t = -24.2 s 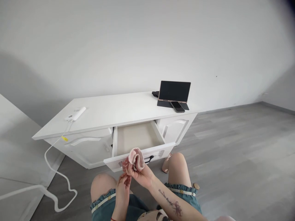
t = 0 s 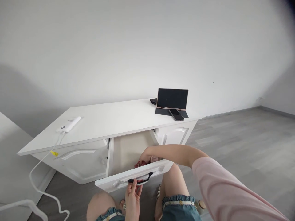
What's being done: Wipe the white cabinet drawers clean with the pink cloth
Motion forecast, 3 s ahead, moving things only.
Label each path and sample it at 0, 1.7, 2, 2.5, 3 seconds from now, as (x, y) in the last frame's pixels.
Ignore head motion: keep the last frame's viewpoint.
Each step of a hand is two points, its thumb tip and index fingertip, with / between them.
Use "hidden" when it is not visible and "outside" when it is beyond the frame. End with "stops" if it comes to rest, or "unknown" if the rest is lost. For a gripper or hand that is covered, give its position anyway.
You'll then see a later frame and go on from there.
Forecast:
pink cloth: hidden (129, 166) (152, 160) (152, 167) (144, 162)
white drawer with black handle: (132, 160) (135, 150) stops
left hand: (135, 179)/(133, 179) (130, 171)/(131, 170) (134, 169)/(133, 169) (134, 166)/(133, 170) (136, 166)/(133, 171)

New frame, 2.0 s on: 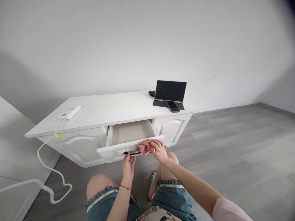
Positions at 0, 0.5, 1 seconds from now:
pink cloth: (147, 146) (147, 153) (140, 148)
right hand: (150, 149)/(146, 146) (153, 155)/(148, 154) (145, 151)/(142, 150)

